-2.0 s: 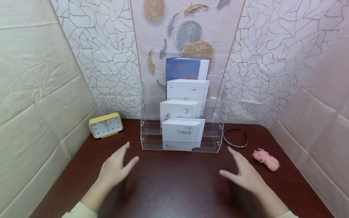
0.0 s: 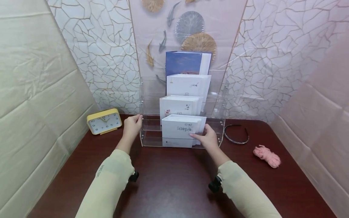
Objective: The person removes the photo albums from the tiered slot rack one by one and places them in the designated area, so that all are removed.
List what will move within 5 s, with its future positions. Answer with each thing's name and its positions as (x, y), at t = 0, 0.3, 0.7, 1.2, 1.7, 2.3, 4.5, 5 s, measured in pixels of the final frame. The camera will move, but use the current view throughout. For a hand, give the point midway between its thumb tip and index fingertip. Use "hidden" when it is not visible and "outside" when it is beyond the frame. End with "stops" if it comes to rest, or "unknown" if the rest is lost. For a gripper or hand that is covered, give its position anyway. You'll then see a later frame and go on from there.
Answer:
white photo album with black lettering: (182, 131) (182, 131) (177, 129) (168, 125) (169, 125) (179, 116) hidden hidden
right hand: (198, 131) (197, 129) (193, 126) (182, 120) (183, 120) (192, 109) unknown

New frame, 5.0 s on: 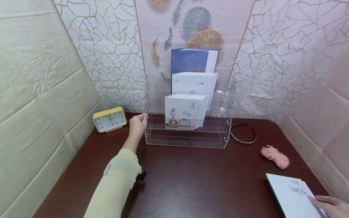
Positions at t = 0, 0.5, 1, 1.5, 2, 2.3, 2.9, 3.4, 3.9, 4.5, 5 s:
white photo album with sofa illustration: (185, 113) (185, 113) (185, 113) (185, 113) (185, 113) (185, 113) (171, 107) (172, 107) (186, 94) (226, 102) (240, 160)

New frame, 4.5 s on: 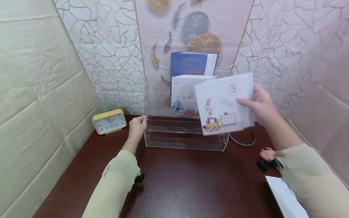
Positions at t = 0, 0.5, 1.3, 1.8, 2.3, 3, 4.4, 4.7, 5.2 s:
white photo album with sofa illustration: (225, 104) (238, 162) (238, 191) stops
white photo album with tent illustration: (188, 96) (188, 96) (188, 96) (188, 96) (188, 96) (192, 96) (183, 91) (174, 87) (179, 82)
right hand: (240, 93) (251, 147) (249, 180) (252, 184) unknown

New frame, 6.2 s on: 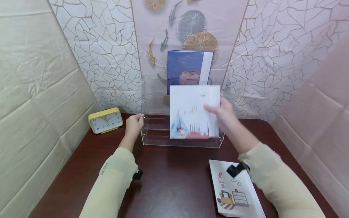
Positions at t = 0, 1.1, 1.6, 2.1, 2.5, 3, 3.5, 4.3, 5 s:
white photo album with tent illustration: (195, 112) (182, 182) stops
blue photo album: (189, 72) (189, 72) (189, 72) (189, 72) (189, 72) (189, 73) (174, 65) (172, 59) (191, 65)
right hand: (209, 103) (198, 169) (199, 172) unknown

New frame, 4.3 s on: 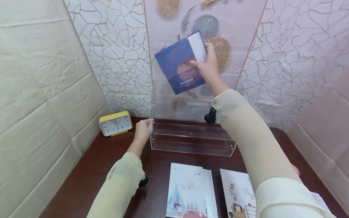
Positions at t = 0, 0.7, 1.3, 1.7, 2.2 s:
blue photo album: (183, 64) (203, 70) (178, 162) (155, 179) (137, 192)
right hand: (199, 53) (221, 65) (190, 144) (168, 160) (158, 175)

